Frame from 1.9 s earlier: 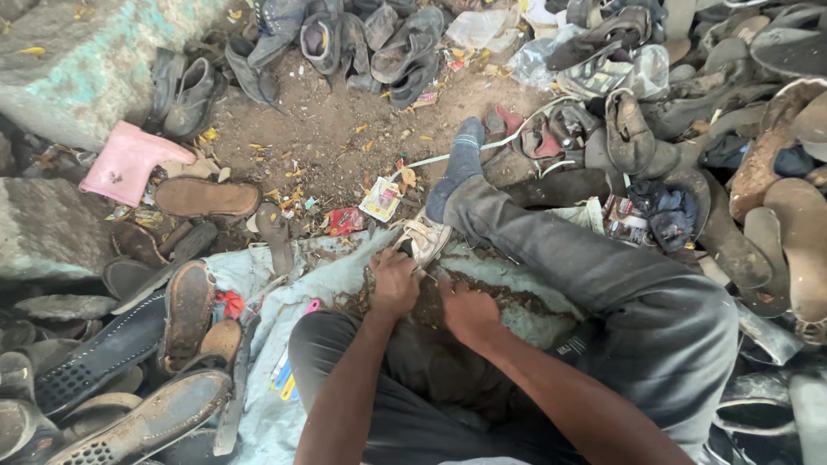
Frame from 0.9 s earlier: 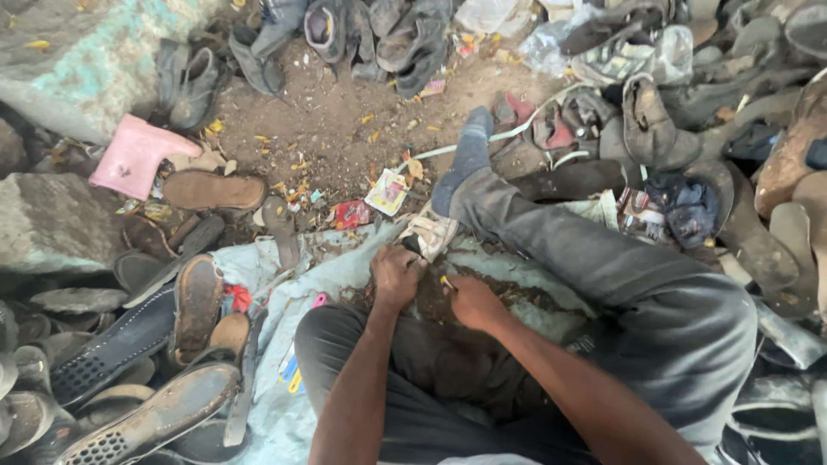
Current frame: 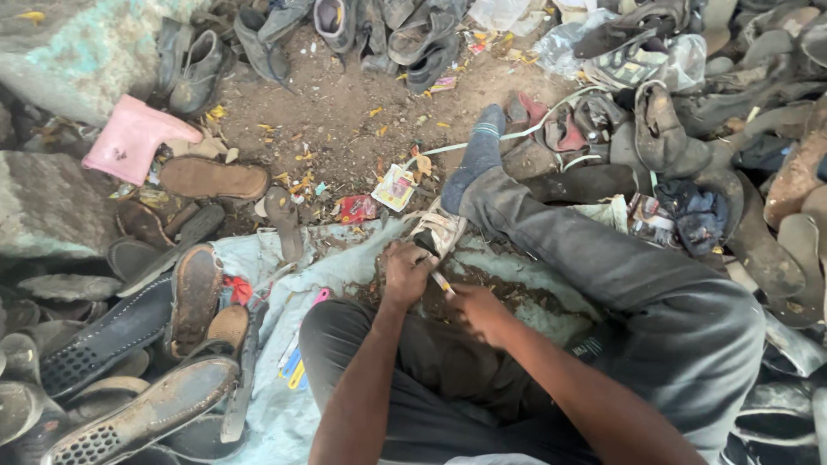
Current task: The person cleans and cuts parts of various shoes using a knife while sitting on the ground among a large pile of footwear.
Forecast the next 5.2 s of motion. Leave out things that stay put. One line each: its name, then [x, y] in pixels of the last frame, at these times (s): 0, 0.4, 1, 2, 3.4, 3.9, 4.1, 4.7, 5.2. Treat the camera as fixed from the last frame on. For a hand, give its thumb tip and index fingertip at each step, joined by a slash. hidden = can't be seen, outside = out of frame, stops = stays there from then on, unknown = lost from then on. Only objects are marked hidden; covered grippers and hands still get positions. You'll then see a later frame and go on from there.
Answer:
knife with yellow-banded handle: [446, 287] [445, 295] [453, 310] [454, 301] [488, 292] [487, 294] [484, 287] [477, 290] [466, 288]
white strapped sneaker (upper): [435, 235] [438, 235] [448, 237] [451, 241] [425, 244] [417, 253] [412, 255] [409, 260] [409, 261]
left hand: [434, 259]/[425, 262] [440, 261]/[432, 262] [455, 260]/[456, 261] [441, 282]/[442, 267] [484, 262]/[474, 260] [475, 263]/[469, 258] [460, 263]/[457, 260] [455, 257]/[442, 256] [454, 254]/[439, 257]
right hand: [449, 299]/[441, 293] [443, 306]/[439, 300] [450, 321]/[451, 309] [453, 316]/[457, 298] [490, 306]/[489, 295] [486, 305]/[487, 293] [485, 301]/[486, 288] [478, 300]/[478, 289] [468, 304]/[467, 290]

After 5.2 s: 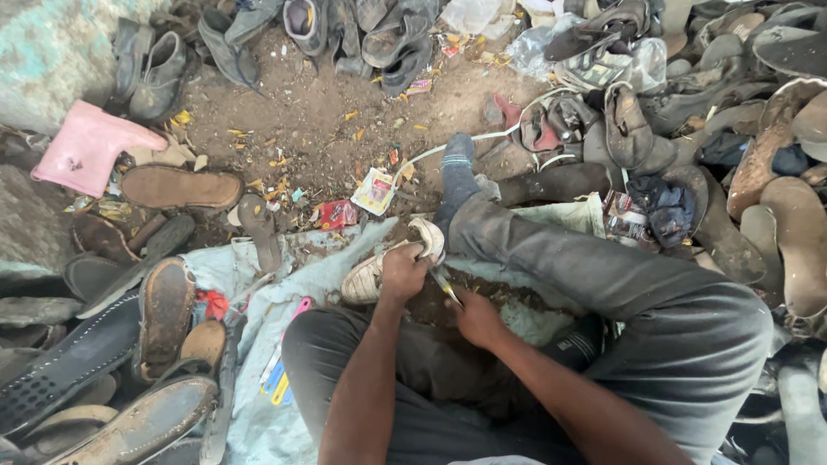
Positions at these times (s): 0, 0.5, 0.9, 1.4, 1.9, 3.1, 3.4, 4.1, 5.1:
knife with yellow-banded handle: [448, 289] [436, 296] [436, 302] [449, 289] [441, 287] [425, 317] [435, 334] [464, 286] [453, 291]
white strapped sneaker (upper): [390, 265] [388, 266] [388, 264] [400, 252] [403, 261] [403, 265] [404, 262] [401, 234] [394, 248]
white-rimmed sneaker sole: hidden hidden hidden hidden hidden [424, 259] [423, 256] [408, 230] [408, 245]
left hand: [435, 256]/[420, 260] [428, 254]/[412, 261] [425, 246]/[414, 256] [428, 256]/[414, 247] [415, 259]/[413, 257] [408, 250]/[398, 255] [411, 248]/[399, 246] [426, 244]/[392, 247] [412, 254]/[382, 255]
right hand: [451, 305]/[449, 292] [439, 309]/[437, 298] [438, 316]/[437, 302] [449, 303]/[451, 291] [445, 303]/[444, 286] [432, 333]/[431, 325] [442, 351]/[443, 346] [466, 299]/[463, 289] [462, 304]/[457, 295]

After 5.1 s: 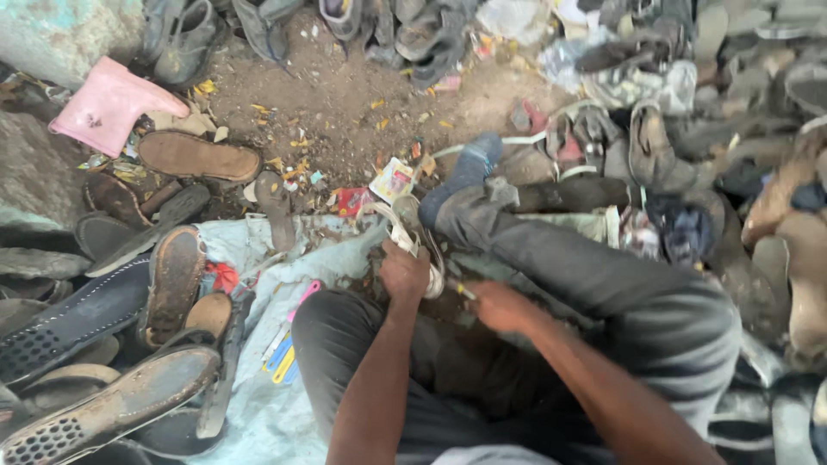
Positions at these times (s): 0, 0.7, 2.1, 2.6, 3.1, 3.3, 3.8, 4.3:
knife with yellow-banded handle: [460, 289] [448, 303] [440, 294] [453, 288] [437, 304] [450, 291] [430, 229] [419, 233]
white strapped sneaker (upper): [406, 242] [403, 242] [404, 235] [393, 224] [385, 240] [376, 245] [390, 248] [391, 256]
left hand: [423, 249]/[393, 247] [424, 245]/[394, 249] [428, 241]/[393, 233] [415, 231]/[374, 217] [402, 247]/[391, 247] [389, 241]/[379, 228] [407, 232]/[401, 223] [411, 234]/[403, 228]
right hand: [468, 304]/[463, 294] [457, 324]/[456, 299] [449, 317]/[450, 289] [456, 309]/[460, 283] [451, 330]/[449, 293] [455, 310]/[459, 282] [448, 254]/[432, 224] [446, 260]/[430, 228]

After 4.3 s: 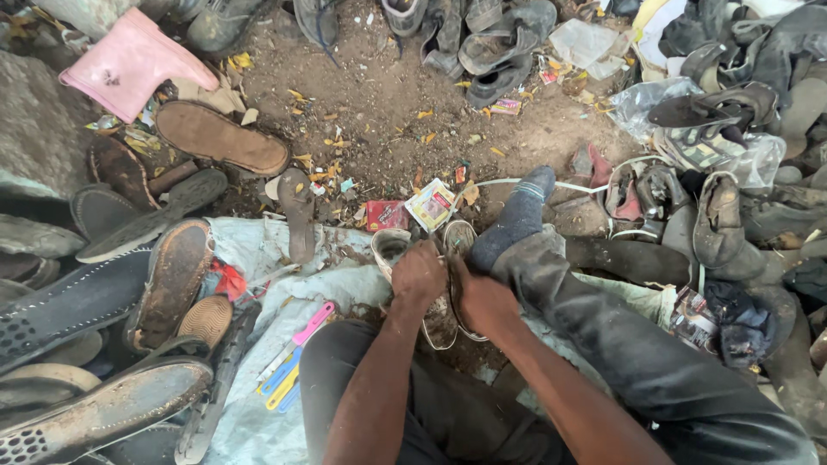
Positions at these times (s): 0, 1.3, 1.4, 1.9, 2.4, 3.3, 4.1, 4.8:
knife with yellow-banded handle: [447, 262] [456, 324] [456, 321] [504, 351] [511, 343] [510, 357] [492, 324] [480, 337]
white strapped sneaker (upper): [412, 280] [408, 288] [409, 294] [369, 261] [402, 283] [405, 290] [412, 288] [360, 241]
left hand: [438, 261]/[430, 252] [427, 273]/[427, 266] [423, 277]/[423, 270] [371, 249]/[364, 247] [441, 287]/[438, 262] [452, 310]/[440, 270] [463, 308]/[449, 274] [351, 233]/[340, 232]
right hand: [471, 298]/[460, 258] [475, 333]/[460, 310] [474, 330]/[462, 314] [505, 379]/[504, 348] [522, 359]/[514, 345] [521, 378]/[513, 354] [500, 347]/[494, 321] [497, 364]/[490, 333]

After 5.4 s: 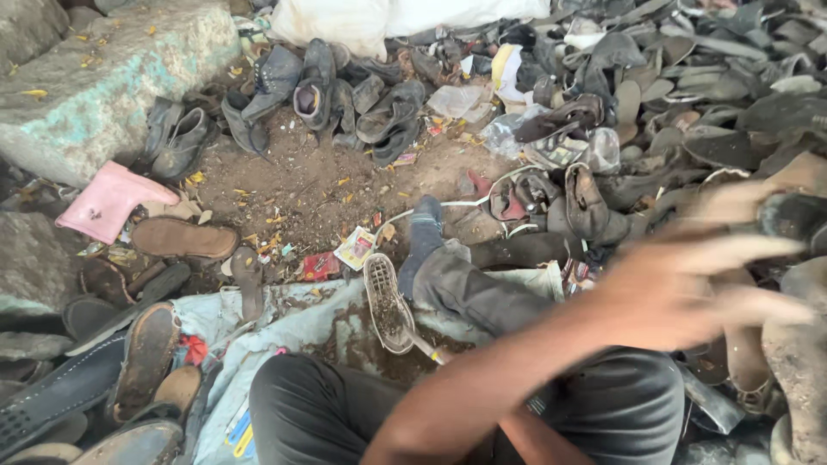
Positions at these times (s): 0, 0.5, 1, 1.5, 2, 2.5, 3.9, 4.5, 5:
knife with yellow-banded handle: [433, 354] [441, 338] [432, 345] [413, 336] [429, 385] [411, 356] hidden [405, 347] [417, 304]
white-rimmed sneaker sole: [389, 304] [393, 301] outside hidden hidden hidden hidden hidden hidden
dusty gray lace-up shoe: [390, 112] [390, 112] [390, 112] [390, 112] [396, 113] [363, 221] [398, 219] stops
dark gray worn shoe: [395, 143] [395, 143] [395, 143] [395, 143] [407, 142] [364, 283] [328, 268] stops
gray-brown worn shoe: [344, 115] [344, 115] [344, 115] [344, 115] [344, 115] [344, 115] [344, 115] [366, 231] [348, 269]
small black shoe: [368, 93] [368, 93] [368, 93] [368, 93] [368, 93] [368, 93] [368, 93] [388, 236] [369, 292]
left hand: [694, 307]/[702, 258] [391, 305]/[384, 314] outside [393, 215]/[381, 202] [409, 163]/[386, 139] [362, 261]/[342, 263] [394, 119]/[388, 88] [360, 266]/[350, 226] [380, 326]/[364, 303]
right hand: [441, 359]/[444, 352] [444, 351]/[456, 353] [436, 362]/[454, 370] [424, 347]/[431, 339] [429, 385]/[439, 370] [420, 367]/[430, 352] [437, 385]/[442, 367] [424, 360]/[425, 346] [424, 322]/[426, 308]

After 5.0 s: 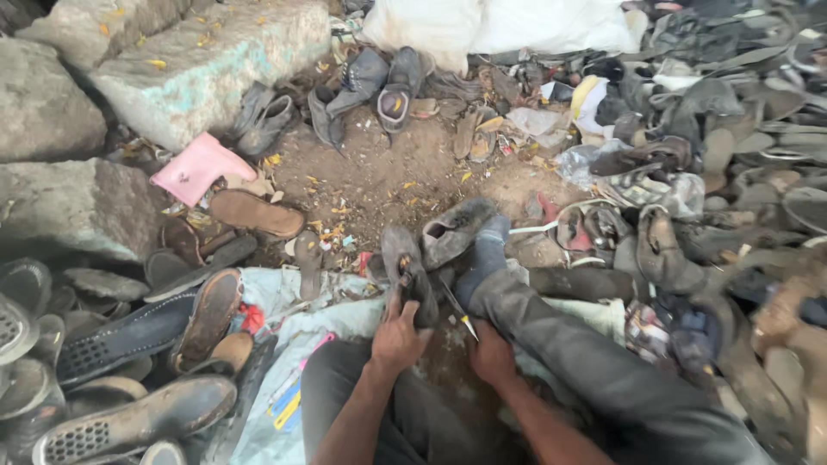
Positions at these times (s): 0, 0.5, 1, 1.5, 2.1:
knife with yellow-banded handle: [464, 318] [510, 316] [507, 318] [519, 333] [506, 359]
gray-brown worn shoe: [406, 271] [449, 309] [460, 319] [467, 320] [460, 318]
left hand: [426, 332]/[414, 307] [458, 367]/[447, 349] [474, 376]/[461, 354] [470, 351]/[463, 337] [473, 331]/[464, 322]
right hand: [468, 337]/[472, 324] [499, 324]/[502, 331] [496, 329]/[502, 338] [510, 339]/[521, 345] [501, 366]/[511, 357]

